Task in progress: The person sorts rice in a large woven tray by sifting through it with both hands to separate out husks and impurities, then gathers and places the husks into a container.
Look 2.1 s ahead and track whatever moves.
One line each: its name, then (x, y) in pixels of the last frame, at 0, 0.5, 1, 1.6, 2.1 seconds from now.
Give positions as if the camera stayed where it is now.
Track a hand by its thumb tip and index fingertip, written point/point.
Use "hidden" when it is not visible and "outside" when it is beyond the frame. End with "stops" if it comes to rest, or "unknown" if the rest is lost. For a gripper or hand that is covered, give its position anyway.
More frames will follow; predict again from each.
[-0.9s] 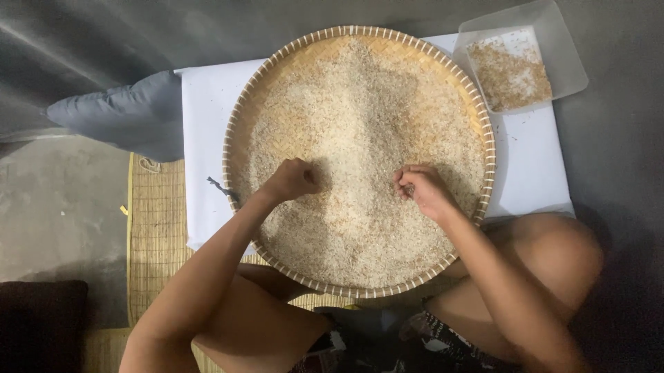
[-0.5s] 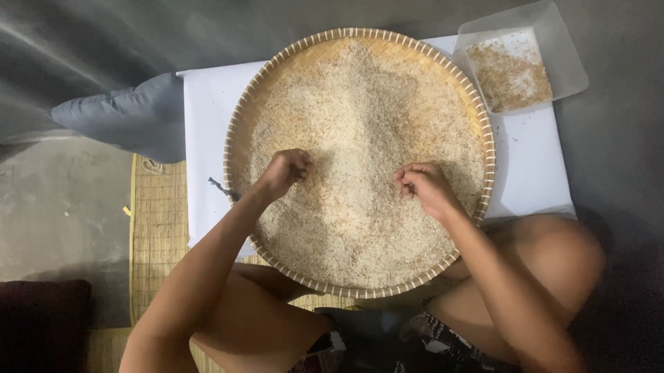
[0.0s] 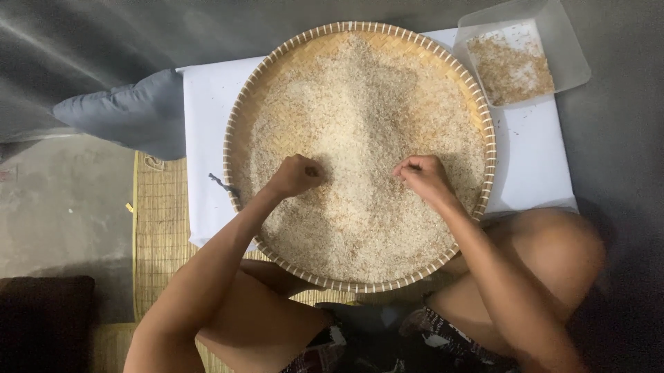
left hand: (320, 179)/(322, 178) (302, 176)/(302, 172) (315, 170)/(314, 173) (303, 159)/(310, 156) (306, 156)/(314, 150)
right hand: (405, 174)/(395, 173) (414, 171)/(404, 163) (414, 169)/(409, 167) (407, 167)/(404, 165) (392, 177)/(391, 175)

